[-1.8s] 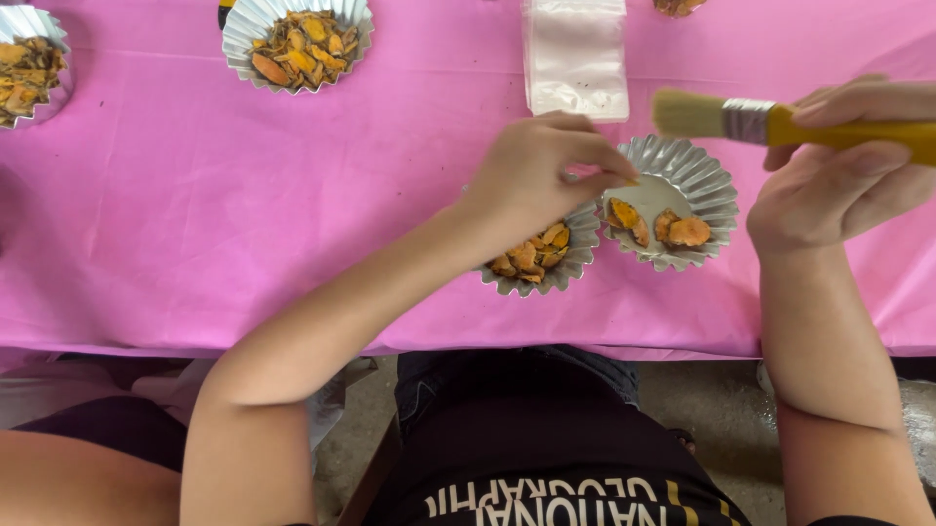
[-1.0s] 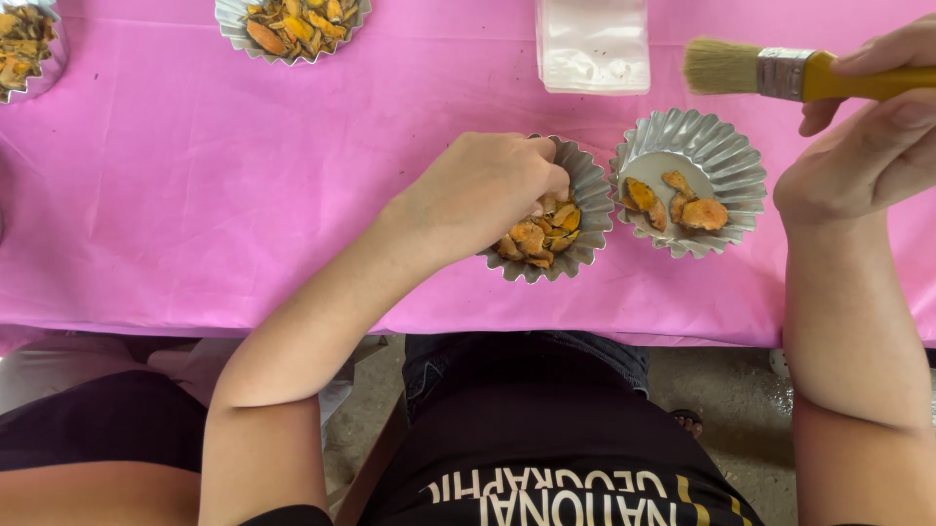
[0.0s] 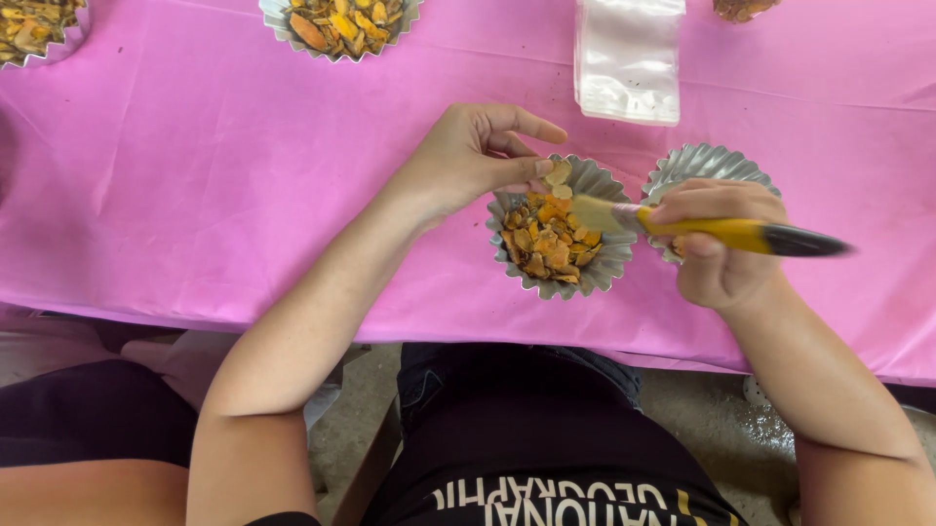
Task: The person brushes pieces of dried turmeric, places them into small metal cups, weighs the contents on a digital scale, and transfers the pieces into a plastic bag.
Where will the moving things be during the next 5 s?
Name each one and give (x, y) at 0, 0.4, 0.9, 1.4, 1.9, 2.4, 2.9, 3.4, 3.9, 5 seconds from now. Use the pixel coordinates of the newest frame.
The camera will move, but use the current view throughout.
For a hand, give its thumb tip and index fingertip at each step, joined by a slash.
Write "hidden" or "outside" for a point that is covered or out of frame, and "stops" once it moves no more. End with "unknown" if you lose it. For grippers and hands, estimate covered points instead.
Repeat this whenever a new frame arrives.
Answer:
yellow-handled paintbrush: (702, 229) (712, 250) (714, 211) (678, 268) (668, 249) (696, 271) (737, 220) (692, 231) (780, 193) (658, 221)
lobed dried turmeric slice: (557, 177) (554, 178) (558, 181) (550, 185) (552, 177) (560, 193) (565, 185) (561, 183) (559, 180) (553, 157)
left hand: (554, 169)/(564, 139) (550, 176)/(565, 137) (551, 182)/(562, 139) (557, 183)/(567, 125) (549, 172)/(544, 84) (555, 192)/(561, 110) (555, 179)/(561, 102) (548, 167)/(570, 162) (549, 180)/(566, 159) (555, 155)/(562, 137)
right hand: (707, 243)/(659, 215) (719, 266)/(675, 226) (712, 233)/(690, 183) (677, 290)/(636, 246) (678, 280)/(645, 240) (694, 299)/(665, 247) (739, 246)/(701, 193) (685, 259)/(669, 215) (797, 230)/(767, 177) (671, 256)/(636, 209)

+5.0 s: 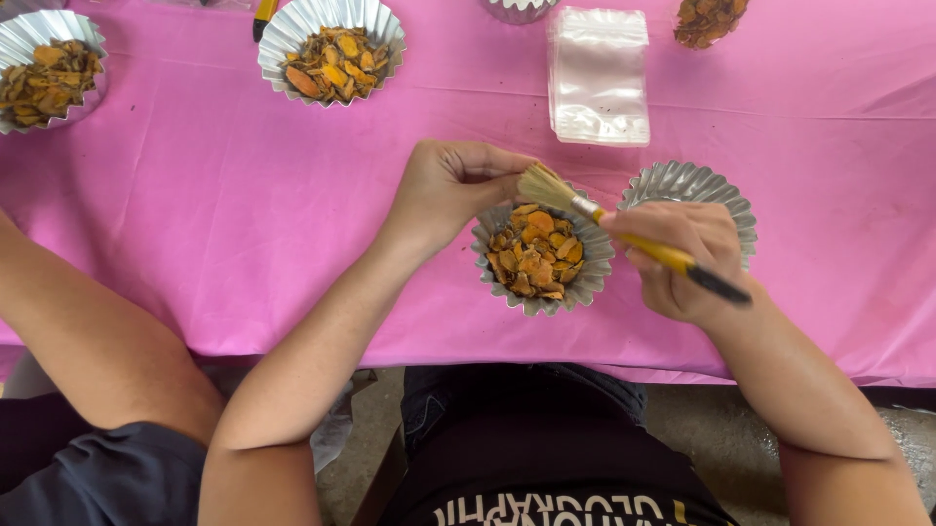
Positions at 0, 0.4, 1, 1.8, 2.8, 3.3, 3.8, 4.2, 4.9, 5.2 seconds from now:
yellow-handled paintbrush: (629, 234) (646, 227) (649, 246) (621, 232) (621, 247) (661, 271) (633, 238) (654, 244) (666, 254) (654, 244)
lobed dried turmeric slice: (529, 181) (540, 186) (552, 169) (548, 162) (543, 168) (546, 182) (534, 203) (538, 204) stops
left hand: (531, 179)/(537, 163) (534, 188)/(537, 170) (537, 183)/(541, 155) (527, 169)/(537, 150) (528, 168)/(534, 135) (529, 178)/(541, 127) (533, 190)/(538, 113) (534, 192)/(541, 117) stops
right hand: (641, 265)/(609, 224) (649, 253)/(622, 214) (651, 264)/(620, 231) (616, 251)/(603, 225) (616, 248)/(603, 242) (669, 295)/(636, 251) (631, 260)/(615, 234) (658, 256)/(635, 232) (670, 273)/(642, 243) (659, 261)/(636, 238)

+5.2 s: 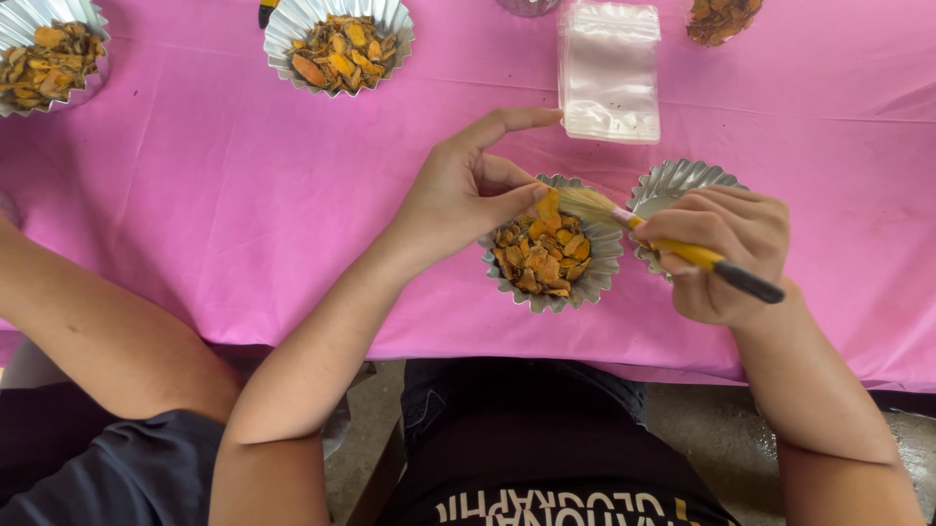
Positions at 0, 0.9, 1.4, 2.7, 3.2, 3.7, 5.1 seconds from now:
yellow-handled paintbrush: (667, 243) (680, 251) (830, 167) (773, 124) (613, 108) (646, 103) (701, 98)
lobed dried turmeric slice: (548, 207) (551, 213) (690, 241) (711, 271) stops
silver digital scale: hidden hidden hidden outside (455, 3) (505, 80) (532, 99)
stack of empty clear zip bags: (610, 73) (610, 73) (610, 73) (610, 73) (610, 52) (628, 54) (637, 45)
left hand: (547, 192)/(557, 117) (550, 202)/(572, 134) (700, 228)/(698, 229) outside (512, 41)/outside (551, 124)/(500, 15) (494, 127)/(487, 45)
right hand: (672, 260)/(648, 236) (686, 262)/(649, 233) (870, 138)/(808, 159) (730, 124)/(741, 132) (560, 154)/(547, 109) (591, 141)/(596, 111) (659, 79)/(650, 89)

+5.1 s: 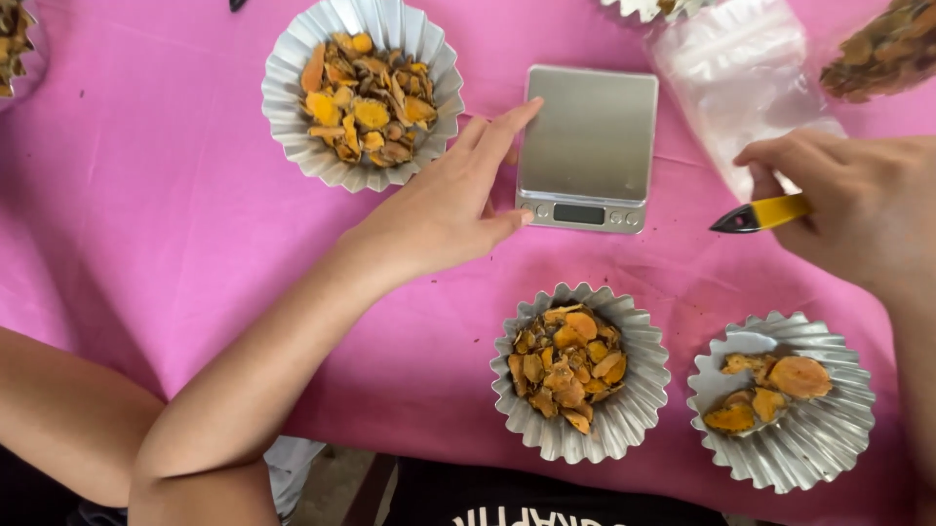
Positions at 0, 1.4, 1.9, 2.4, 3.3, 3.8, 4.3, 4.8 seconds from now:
yellow-handled paintbrush: (819, 205) hidden hidden outside (845, 415) (695, 381) (670, 376) (670, 376)
silver digital scale: (586, 148) (600, 168) stops
stack of empty clear zip bags: (746, 95) (795, 138) stops
clear zip bag filled with turmeric: (885, 53) (885, 53) (885, 53) (927, 35) (741, 67) (763, 58) (722, 43) (769, 94)
left hand: (531, 219)/(538, 101) (561, 116)/(547, 52) (554, 123)/(563, 72) (708, 138)/(733, 74) outside/(673, 3) outside outside outside/(755, 43)

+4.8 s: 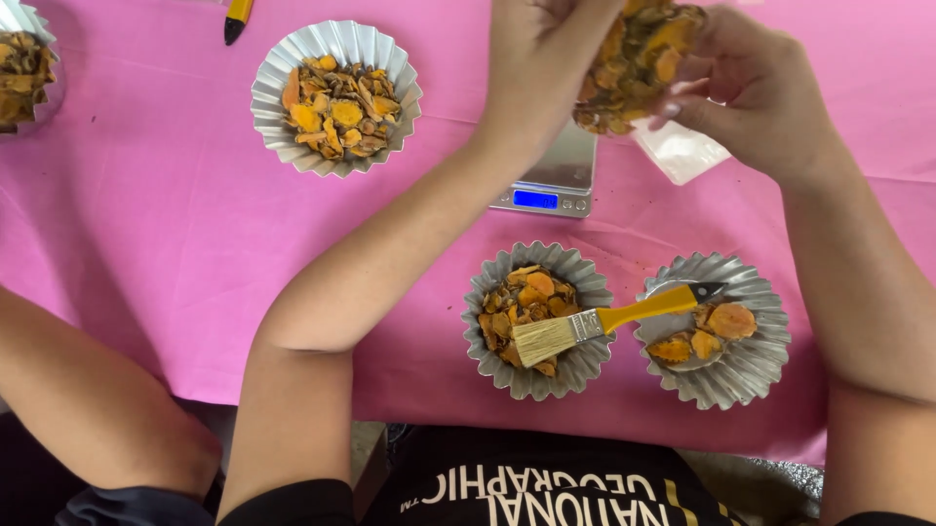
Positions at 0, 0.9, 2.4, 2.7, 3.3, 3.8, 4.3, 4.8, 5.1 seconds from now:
clear zip bag filled with turmeric: (636, 61) (651, 65) (557, 88) (555, 96) stops
left hand: outside/(599, 13) (649, 47)/(652, 45) (512, 99)/(510, 81) (514, 106)/(511, 87) (453, 91)/(472, 21) (474, 86)/(481, 43) (469, 89)/(481, 42) stops
right hand: (658, 110)/(661, 47) (679, 80)/(679, 71) (603, 98)/(606, 101) (602, 111)/(603, 110) (723, 34)/(747, 73) (735, 54)/(764, 85) stops

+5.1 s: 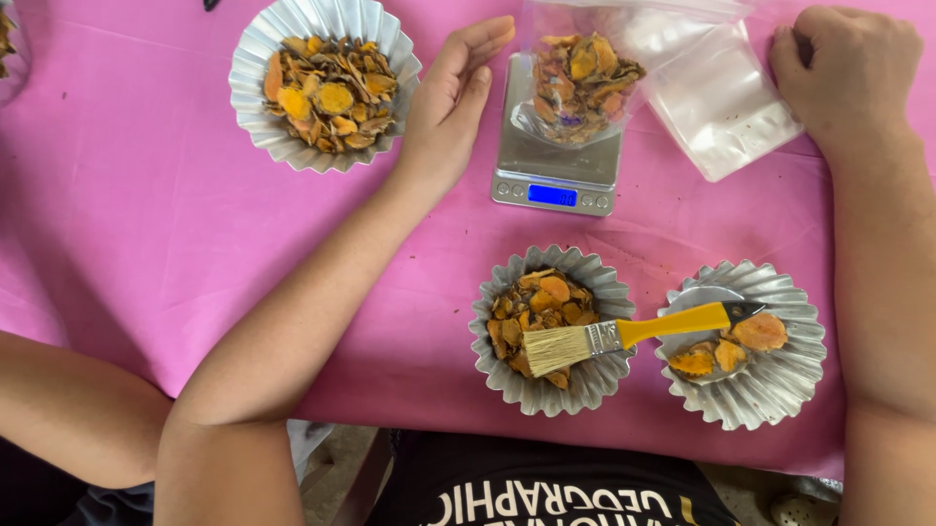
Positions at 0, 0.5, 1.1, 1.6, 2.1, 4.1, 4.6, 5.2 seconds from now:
clear zip bag filled with turmeric: (582, 83) (582, 83) (585, 82) (573, 95) (577, 104) (577, 104) (592, 102) (676, 70)
left hand: (483, 71)/(507, 24) (460, 79)/outside (539, 97)/(533, 83) (533, 110)/(535, 109) (498, 55)/(483, 109) (490, 86)/(501, 35) (539, 40)/outside outside

